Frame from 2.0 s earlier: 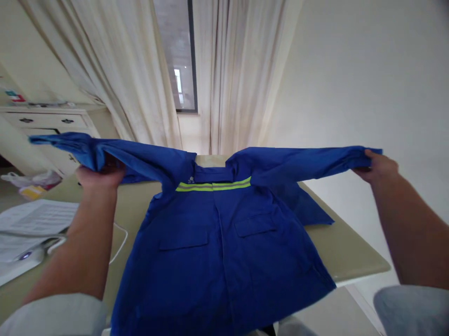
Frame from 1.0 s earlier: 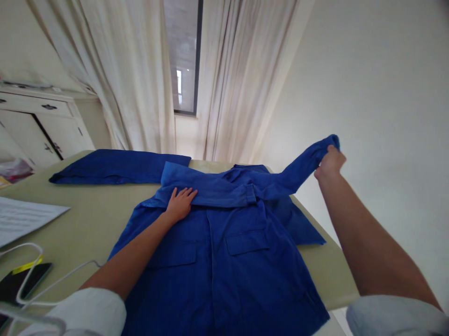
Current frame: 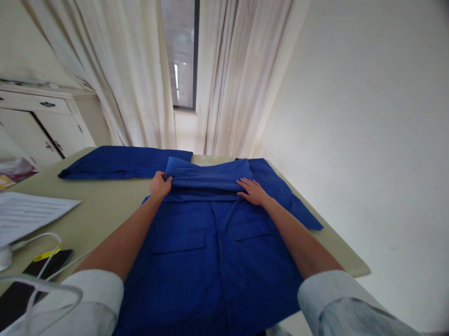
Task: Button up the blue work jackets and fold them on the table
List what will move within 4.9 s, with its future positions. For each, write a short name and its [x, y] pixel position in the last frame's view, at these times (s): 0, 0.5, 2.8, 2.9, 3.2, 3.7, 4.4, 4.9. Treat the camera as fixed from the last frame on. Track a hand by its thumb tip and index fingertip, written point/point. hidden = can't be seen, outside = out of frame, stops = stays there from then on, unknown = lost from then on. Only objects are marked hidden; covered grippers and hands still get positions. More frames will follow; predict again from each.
blue work jacket with reflective stripe: [213, 233] [212, 238] [202, 188] [203, 188] [208, 189] [205, 240] [269, 194] [269, 188]
left hand: [172, 179]/[168, 176] [165, 187]/[159, 194] [170, 176]/[166, 184] [171, 174]/[169, 183] [184, 168]/[176, 166] unknown
right hand: [237, 194]/[236, 182] [241, 188]/[244, 182] [244, 189]/[246, 194] [241, 195]/[241, 208] [237, 194]/[235, 198] [240, 195]/[248, 185] [266, 163]/[272, 157] [218, 165]/[220, 164]

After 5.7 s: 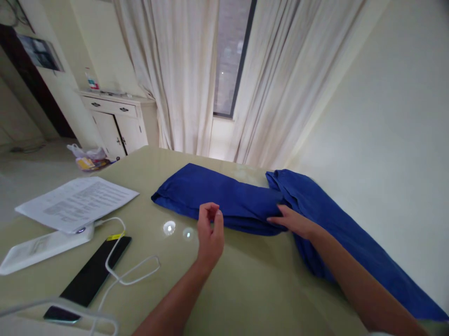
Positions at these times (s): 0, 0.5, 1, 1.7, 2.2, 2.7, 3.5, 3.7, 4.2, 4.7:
blue work jacket with reflective stripe: [221, 199] [274, 248] [277, 228] [266, 230] [257, 249] [282, 268] [275, 278] [271, 276] [239, 258] [251, 285]
left hand: [218, 210]/[217, 208] [190, 241]/[181, 235] [198, 150]/[200, 150] [211, 210]/[200, 197] [199, 236]/[197, 228] unknown
right hand: [268, 220]/[266, 214] [343, 268]/[356, 280] [336, 170]/[328, 172] [314, 260]/[332, 239] [324, 256]/[319, 233] [307, 190]/[312, 182] [309, 195]/[289, 177] [280, 155]/[279, 140] [260, 299]/[249, 257] [239, 204]/[240, 204]

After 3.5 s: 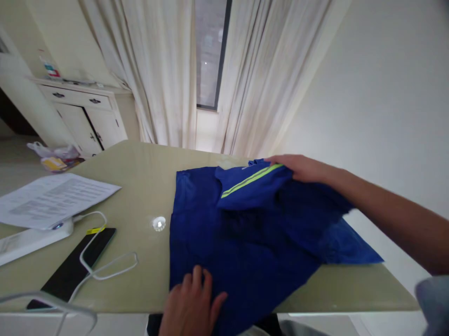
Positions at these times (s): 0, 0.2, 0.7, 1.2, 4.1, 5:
blue work jacket with reflective stripe: [246, 233] [237, 223] [221, 231] [228, 248] [221, 232] [220, 219]
left hand: [222, 291]/[212, 277] [255, 297]/[244, 291] [200, 258]/[192, 235] [209, 254]/[202, 250] [148, 149]/[151, 146] [203, 176]/[204, 165]
right hand: [282, 173]/[266, 160] [258, 140]/[256, 127] [242, 264]/[234, 233] [223, 188]/[225, 189] [300, 200]/[303, 197] [230, 158]/[228, 152]

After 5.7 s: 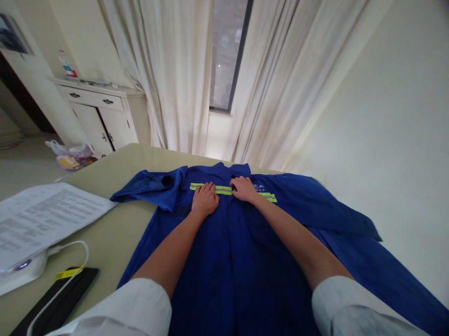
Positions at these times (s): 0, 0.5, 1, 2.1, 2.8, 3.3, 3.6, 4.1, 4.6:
blue work jacket with reflective stripe: [230, 247] [230, 248] [228, 249] [231, 245] [232, 250] [232, 252] [232, 253] [233, 253] [234, 259]
left hand: [216, 193]/[217, 185] [216, 193]/[217, 186] [217, 194]/[218, 188] [224, 192]/[226, 193] [228, 195]/[234, 188] [226, 195]/[234, 189] [226, 195]/[234, 189] [227, 196]/[235, 190] [235, 198]/[237, 192]
right hand: [236, 189]/[232, 185] [232, 189]/[233, 186] [234, 186]/[232, 187] [233, 193]/[233, 192] [233, 193]/[234, 192] [235, 194]/[234, 192] [231, 195]/[235, 192] [234, 196]/[233, 195] [240, 222]/[236, 223]

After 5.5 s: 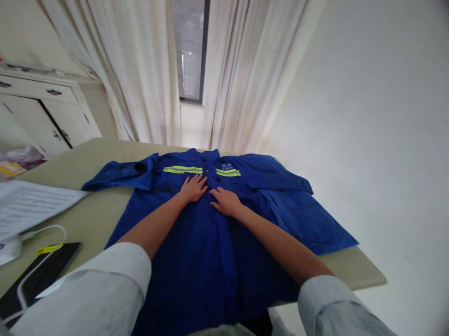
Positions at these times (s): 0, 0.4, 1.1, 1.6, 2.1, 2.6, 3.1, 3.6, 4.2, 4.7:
left hand: [207, 187]/[207, 178] [206, 191]/[214, 185] [204, 195]/[216, 188] [211, 199]/[215, 191] [214, 201]/[215, 190] [226, 242]/[221, 241] [213, 324]/[223, 313] [207, 295]/[215, 291] [227, 324]/[235, 302] [224, 316]/[231, 316]
right hand: [210, 203]/[211, 193] [210, 199]/[210, 198] [213, 195]/[211, 192] [211, 213]/[210, 213] [231, 335]/[233, 335] [232, 319]/[229, 311] [236, 310]/[230, 308] [242, 325]/[231, 322] [236, 319]/[232, 329] [237, 324]/[231, 333]

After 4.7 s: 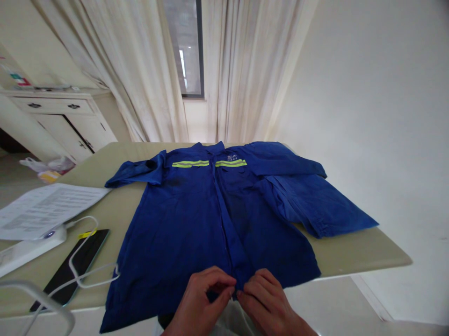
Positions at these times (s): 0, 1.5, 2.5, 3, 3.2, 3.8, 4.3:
blue work jacket with reflective stripe: [217, 213] [218, 210] [217, 214] [216, 205] [220, 202] [217, 199] [217, 199]
left hand: [233, 289]/[238, 289] [223, 283]/[231, 278] [201, 185]/[196, 177] [202, 187]/[198, 177] [203, 187]/[198, 176] [201, 189]/[198, 179] [201, 190]/[198, 178]
right hand: [244, 296]/[239, 303] [245, 283]/[239, 280] [217, 182]/[216, 177] [210, 151]/[214, 146] [209, 155]/[214, 151] [138, 175]/[140, 171] [134, 159]/[140, 152]

